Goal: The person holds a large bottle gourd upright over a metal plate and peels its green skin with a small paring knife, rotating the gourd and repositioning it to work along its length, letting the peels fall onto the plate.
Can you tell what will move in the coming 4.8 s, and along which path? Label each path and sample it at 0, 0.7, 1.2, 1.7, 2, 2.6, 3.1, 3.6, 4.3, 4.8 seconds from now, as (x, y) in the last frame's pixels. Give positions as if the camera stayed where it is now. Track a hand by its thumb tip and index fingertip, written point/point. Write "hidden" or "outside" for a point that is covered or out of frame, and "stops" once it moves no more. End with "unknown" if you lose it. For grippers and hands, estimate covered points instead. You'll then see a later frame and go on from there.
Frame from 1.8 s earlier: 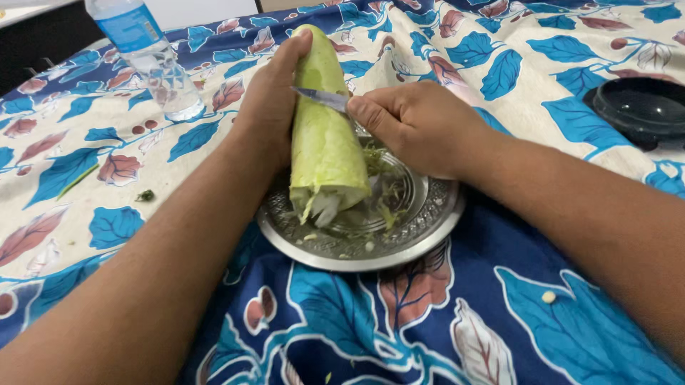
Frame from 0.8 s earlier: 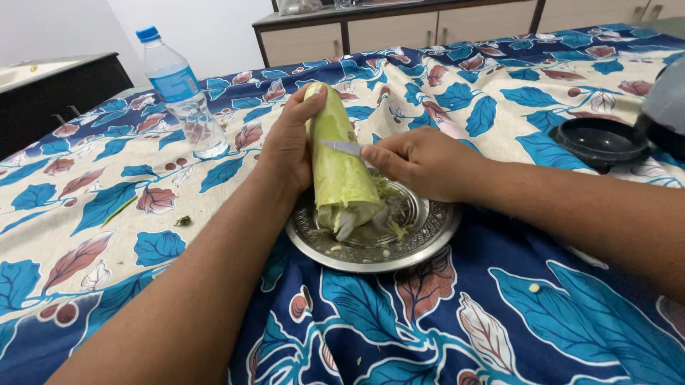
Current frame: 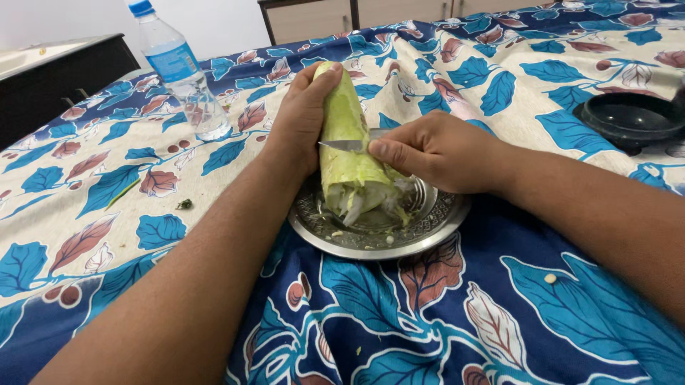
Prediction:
green-handled paring knife: (359, 147) (359, 146) (361, 151) (355, 143) (356, 153) (366, 163) (366, 156) (361, 144) (370, 163) (401, 126)
left hand: (336, 65)/(336, 65) (337, 65)/(337, 65) (341, 67)/(341, 64) (342, 66)/(340, 65) (345, 68)/(343, 67) (345, 67)/(341, 67) (346, 70)/(341, 67) (348, 71)/(342, 72) (351, 73)/(344, 73) (345, 72)/(338, 73)
right hand: (370, 149)/(369, 171) (382, 153)/(380, 167) (382, 158)/(382, 173) (374, 147)/(378, 164) (376, 159)/(384, 177) (381, 166)/(386, 183) (386, 164)/(395, 181) (376, 146)/(402, 186) (388, 167)/(396, 189) (418, 132)/(440, 174)

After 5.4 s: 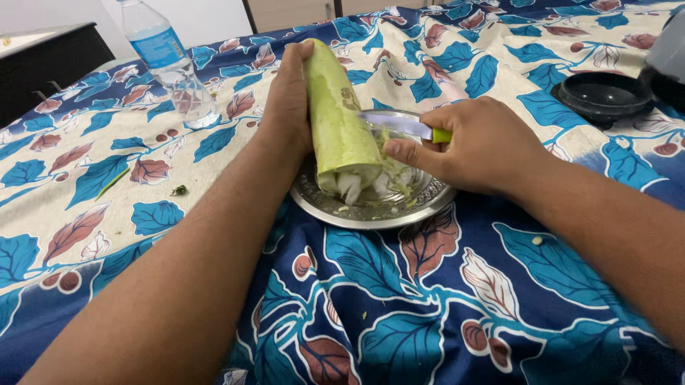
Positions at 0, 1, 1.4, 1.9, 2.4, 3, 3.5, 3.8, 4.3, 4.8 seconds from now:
pale green bottle gourd: (338, 122) (338, 128) (340, 128) (329, 124) (334, 124) (333, 124) (317, 121) (322, 121) (319, 119) (330, 119)
green-handled paring knife: (412, 127) (347, 79) (339, 77) (332, 92) (332, 100) (331, 106) (324, 108) (325, 105) (324, 113) (331, 105)
left hand: (308, 43)/(332, 57) (318, 40)/(343, 42) (321, 38)/(340, 49) (311, 39)/(333, 58) (310, 24)/(335, 54) (307, 26)/(323, 47) (290, 33)/(309, 54) (298, 32)/(318, 57) (295, 31)/(318, 59) (306, 37)/(322, 58)
right hand: (390, 152)/(422, 127) (361, 86)/(363, 99) (350, 86)/(356, 102) (348, 100)/(361, 123) (354, 106)/(378, 136) (347, 113)/(363, 144) (342, 113)/(369, 139) (334, 110)/(342, 128) (341, 115)/(367, 148) (343, 108)/(358, 138)

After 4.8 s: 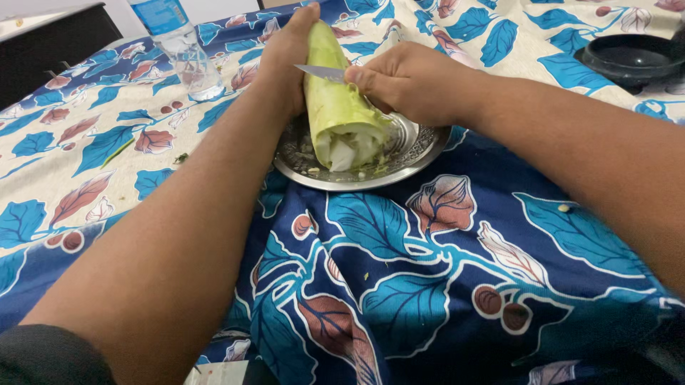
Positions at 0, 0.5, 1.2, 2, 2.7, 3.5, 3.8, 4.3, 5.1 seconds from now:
pale green bottle gourd: (336, 95) (338, 97) (342, 100) (337, 98) (338, 100) (336, 100) (338, 102) (338, 100) (333, 143)
green-handled paring knife: (336, 75) (341, 84) (343, 79) (351, 77) (345, 94) (350, 103) (349, 107) (345, 87) (340, 118)
left hand: (311, 7)/(328, 31) (316, 3)/(334, 33) (321, 10)/(338, 34) (309, 14)/(327, 34) (313, 13)/(332, 37) (314, 15)/(326, 35) (315, 17)/(327, 34) (316, 13)/(329, 32) (324, 62)/(329, 80)
right hand: (348, 77)/(364, 111) (358, 88)/(390, 120) (362, 82)/(399, 116) (366, 78)/(374, 105) (364, 98)/(404, 123) (366, 107)/(422, 128) (364, 111)/(420, 134) (364, 94)/(405, 123) (355, 121)/(365, 142)

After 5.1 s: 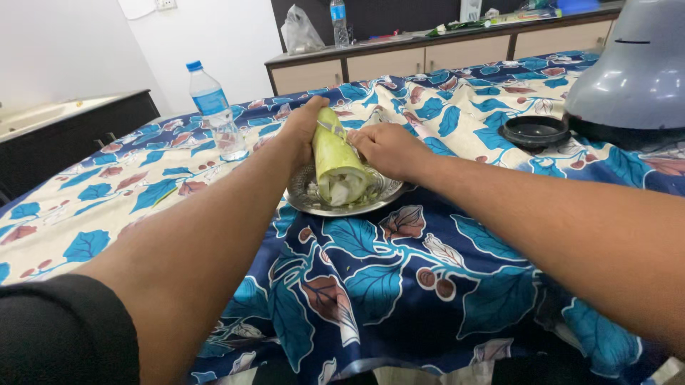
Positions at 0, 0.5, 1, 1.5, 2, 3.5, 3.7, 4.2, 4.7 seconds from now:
pale green bottle gourd: (335, 156) (347, 152) (313, 129) (298, 125) (318, 126) (316, 123) (323, 133) (330, 127) (324, 119)
green-handled paring knife: (340, 134) (357, 123) (368, 93) (366, 99) (364, 105) hidden (441, 127) (410, 144) (398, 148)
round embossed steel plate: (348, 184) (348, 184) (348, 184) (348, 184) (348, 184) (378, 179) (374, 176) (379, 195) (379, 195)
left hand: (328, 96)/(332, 109) (326, 108)/(338, 117) (248, 91)/(261, 93) (215, 99)/(249, 87) (267, 81)/(286, 89) (272, 87)/(292, 92) (279, 90)/(297, 96) (282, 88)/(301, 94) (271, 81)/(292, 87)
right hand: (351, 135)/(359, 152) (365, 125)/(371, 148) (379, 103)/(384, 129) (343, 133)/(383, 130) (341, 131)/(382, 126) (436, 122)/(468, 150) (460, 129)/(470, 148) (430, 150)/(419, 133) (423, 149)/(411, 136)

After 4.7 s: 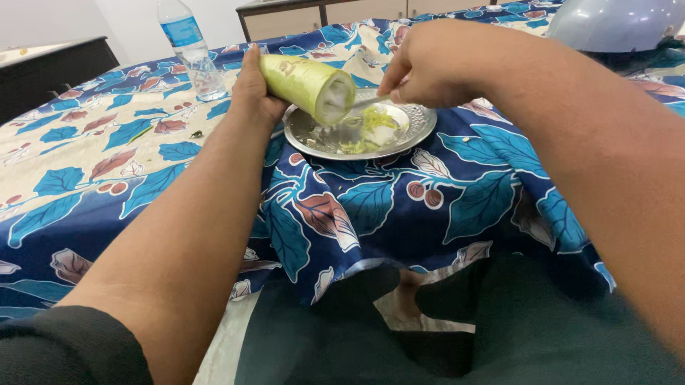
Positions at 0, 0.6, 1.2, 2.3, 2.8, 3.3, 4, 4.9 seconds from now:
pale green bottle gourd: (306, 86) (309, 88) (306, 89) (316, 86) (332, 91) (334, 93) (333, 97) (336, 100)
green-handled paring knife: (377, 99) (390, 98) (424, 98) (339, 68) (341, 68) (336, 74) (339, 70) (343, 85)
left hand: (254, 44)/(275, 53) (254, 43)/(276, 52) (247, 49)/(269, 56) (266, 32)/(292, 36) (302, 25)/(327, 42) (309, 23)/(332, 44) (317, 26)/(338, 49) (322, 29)/(343, 53)
right hand: (399, 98)/(388, 89) (414, 99)/(400, 90) (449, 100)/(439, 84) (347, 76)/(363, 82) (355, 74)/(362, 90) (351, 74)/(382, 105) (349, 73)/(358, 95) (354, 88)/(362, 101)

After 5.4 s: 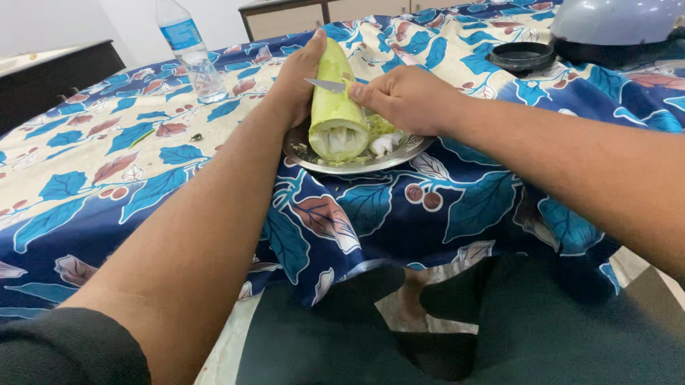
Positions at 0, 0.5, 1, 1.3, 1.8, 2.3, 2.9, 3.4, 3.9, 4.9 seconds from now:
green-handled paring knife: (339, 88) (335, 90) (336, 95) (338, 102) (337, 97) (339, 105) (343, 112) (341, 114) (333, 94) (365, 86)
left hand: (315, 29)/(337, 52) (312, 32)/(332, 58) (313, 33)/(331, 57) (317, 37)/(324, 57) (318, 34)/(322, 54) (317, 35)/(325, 61) (317, 36)/(325, 61) (318, 36)/(323, 60) (319, 35)/(320, 59) (318, 36)/(327, 63)
right hand: (350, 94)/(365, 116) (351, 97)/(364, 122) (350, 102)/(364, 126) (355, 107)/(370, 128) (351, 100)/(358, 120) (356, 105)/(390, 132) (356, 106)/(395, 135) (352, 110)/(394, 137) (348, 92)/(375, 119) (369, 79)/(406, 119)

